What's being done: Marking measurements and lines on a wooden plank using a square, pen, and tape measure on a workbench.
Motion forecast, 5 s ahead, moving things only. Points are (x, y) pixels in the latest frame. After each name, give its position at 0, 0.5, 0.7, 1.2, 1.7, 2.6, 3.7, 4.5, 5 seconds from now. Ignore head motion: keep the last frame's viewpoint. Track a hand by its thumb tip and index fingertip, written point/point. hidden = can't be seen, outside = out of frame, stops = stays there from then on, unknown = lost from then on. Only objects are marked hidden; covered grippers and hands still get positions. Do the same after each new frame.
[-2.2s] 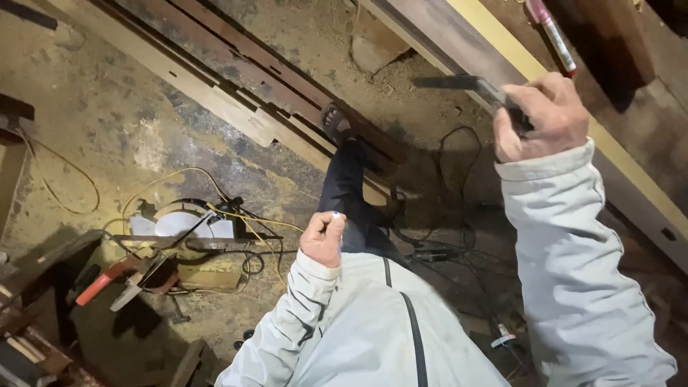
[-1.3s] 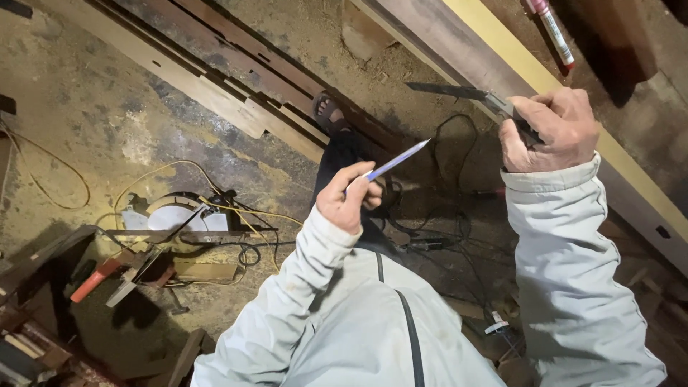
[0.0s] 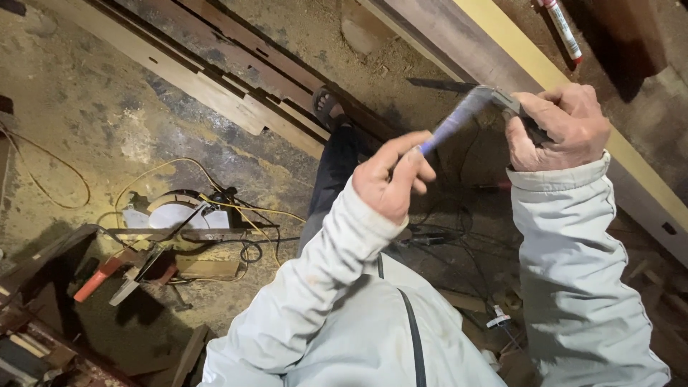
blue and white pen: (443, 131) (400, 148) (397, 132) (391, 115) (409, 106) (350, 213) (423, 137) stops
metal try square: (473, 90) (452, 72) (450, 72) (453, 72) (452, 72) (436, 145) (504, 141) stops
left hand: (416, 155)/(427, 139) (372, 167)/(384, 156) (367, 156)/(376, 144) (380, 125)/(388, 113) (393, 127)/(403, 113) (346, 206)/(350, 200) (446, 104)/(441, 106) stops
right hand: (518, 116)/(515, 94) (491, 98)/(489, 78) (494, 98)/(494, 78) (495, 99)/(495, 76) (494, 97)/(495, 75) (496, 184)/(495, 184) (544, 204)/(541, 205) (545, 200)/(539, 204) (545, 198)/(534, 199)

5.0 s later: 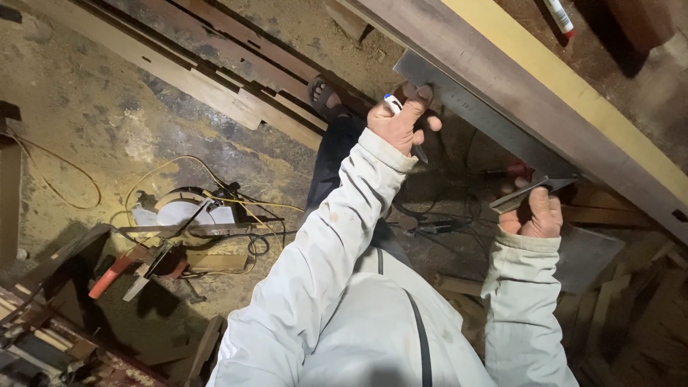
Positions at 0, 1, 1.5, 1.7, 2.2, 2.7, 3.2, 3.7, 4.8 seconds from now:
blue and white pen: (404, 126) (334, 216) (323, 219) (322, 219) (312, 203) (300, 162) (251, 132) (186, 93) outside
metal try square: (495, 126) (459, 225) (459, 242) (453, 240) (450, 228) (426, 200) (375, 126) (288, 59) outside
left hand: (429, 95)/(428, 97) (323, 196)/(341, 209) (342, 214)/(344, 213) (341, 215)/(343, 214) (320, 203)/(327, 198) (297, 165)/(303, 157) (264, 114)/(264, 116) (187, 71)/(213, 76) outside
right hand: (543, 185)/(531, 187) (459, 232)/(462, 226) (456, 252)/(462, 247) (451, 247)/(456, 241) (449, 237)/(452, 230) (446, 211)/(455, 209) (397, 138)/(402, 124) (346, 108)/(346, 124) (386, 88)/(386, 65)

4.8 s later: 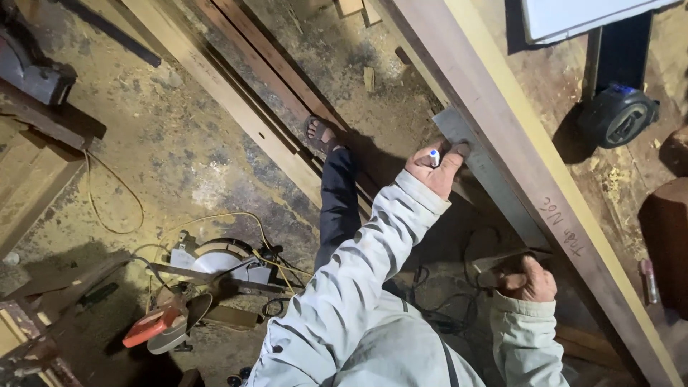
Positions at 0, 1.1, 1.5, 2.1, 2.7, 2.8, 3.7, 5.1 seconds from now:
blue and white pen: (434, 158) (430, 155) (425, 164) (391, 197) (363, 224) (378, 202) (371, 295) (368, 298)
metal try square: (497, 188) (494, 187) (489, 198) (443, 247) (488, 290) (487, 293) (442, 329) (457, 323)
left hand: (464, 150)/(440, 170) (460, 147)/(450, 147) (452, 157)/(446, 166) (394, 228)/(388, 235) (387, 211)/(387, 237) (392, 187)/(400, 219) (382, 301)/(386, 288) (379, 305)/(381, 289)
right hand: (526, 273)/(529, 258) (513, 268)/(533, 259) (504, 274)/(525, 263) (490, 284)/(494, 275) (488, 298)/(488, 294) (486, 300)/(488, 297) (455, 353)/(459, 350) (469, 352)/(471, 349)

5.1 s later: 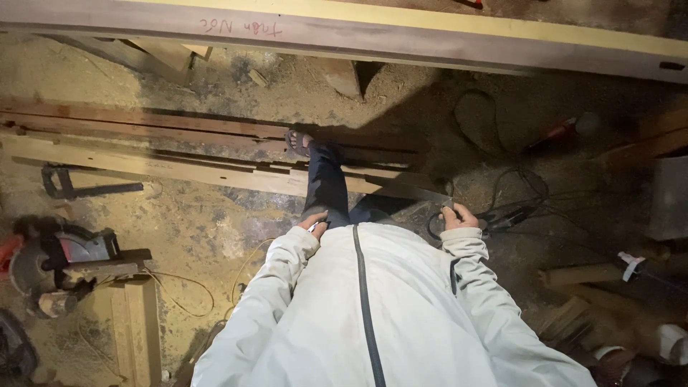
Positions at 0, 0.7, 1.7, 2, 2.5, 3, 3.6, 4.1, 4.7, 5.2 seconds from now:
metal try square: (415, 191) (413, 189) (413, 193) (414, 192) (415, 195) (416, 198) (408, 191) (413, 204) (412, 209) (413, 210)
right hand: (446, 207)/(445, 204) (444, 206)/(443, 202) (440, 208)/(439, 204) (441, 208)/(441, 204) (442, 209)/(441, 206) (440, 210)/(444, 205) (437, 202)/(440, 197) (442, 215)/(444, 212) (444, 220)/(448, 216) (445, 224)/(449, 221)

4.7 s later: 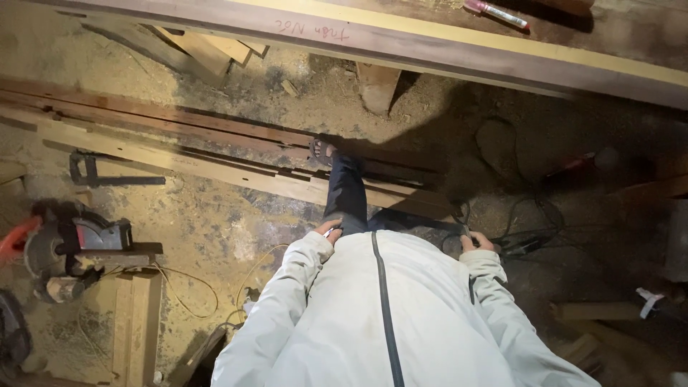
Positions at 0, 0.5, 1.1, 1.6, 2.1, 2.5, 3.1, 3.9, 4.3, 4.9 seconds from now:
blue and white pen: (331, 230) (331, 229) (331, 230) (331, 230) (331, 230) (338, 225) (350, 209) (329, 86) (330, 86) (324, 89)
metal try square: (432, 223) (433, 223) (434, 228) (434, 227) (435, 228) (431, 204) (411, 167) (414, 88) stops
left hand: (341, 229)/(340, 218) (341, 229)/(341, 218) (342, 230)/(342, 219) (341, 230)/(342, 218) (341, 229)/(341, 218) (351, 220)/(351, 208) (369, 199)/(370, 207) (351, 73)/(340, 96) (347, 74)/(343, 91) (343, 82)/(340, 97)
right hand: (464, 235)/(468, 232) (465, 240)/(468, 237) (464, 242)/(468, 239) (465, 241)/(470, 237) (464, 240)/(469, 237) (459, 214)/(464, 198) (465, 187)/(466, 183) (477, 107)/(475, 109) stops

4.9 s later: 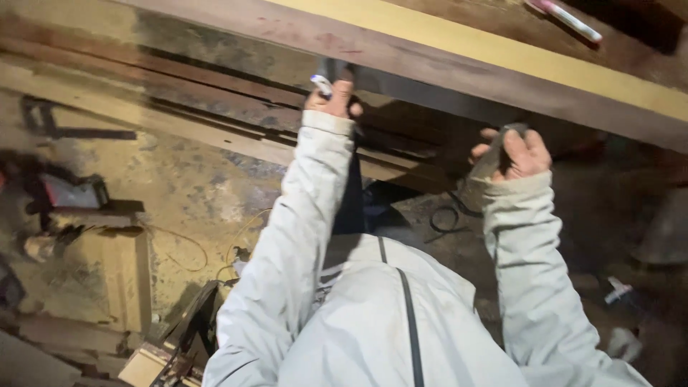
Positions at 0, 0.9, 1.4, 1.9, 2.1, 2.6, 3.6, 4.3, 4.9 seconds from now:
blue and white pen: (324, 86) (312, 82) (310, 82) (321, 92) (331, 153) (296, 210) (238, 76) (226, 68) (214, 68)
metal try square: (435, 99) (433, 94) (431, 94) (437, 107) (420, 169) (374, 199) (333, 73) (325, 63) (316, 63)
left hand: (347, 79)/(343, 97) (340, 72)/(339, 73) (339, 73)/(329, 66) (346, 82)/(347, 100) (346, 158)/(345, 167) (315, 198)/(315, 206) (259, 54)/(259, 64) (246, 55)/(244, 81) (229, 52)/(229, 84)
right hand: (509, 131)/(509, 139) (508, 125)/(510, 141) (506, 126)/(507, 139) (504, 137)/(502, 140) (459, 186)/(469, 179) (430, 207)/(434, 198) (406, 111)/(413, 116) (411, 104)/(437, 125) (409, 105)/(435, 125)

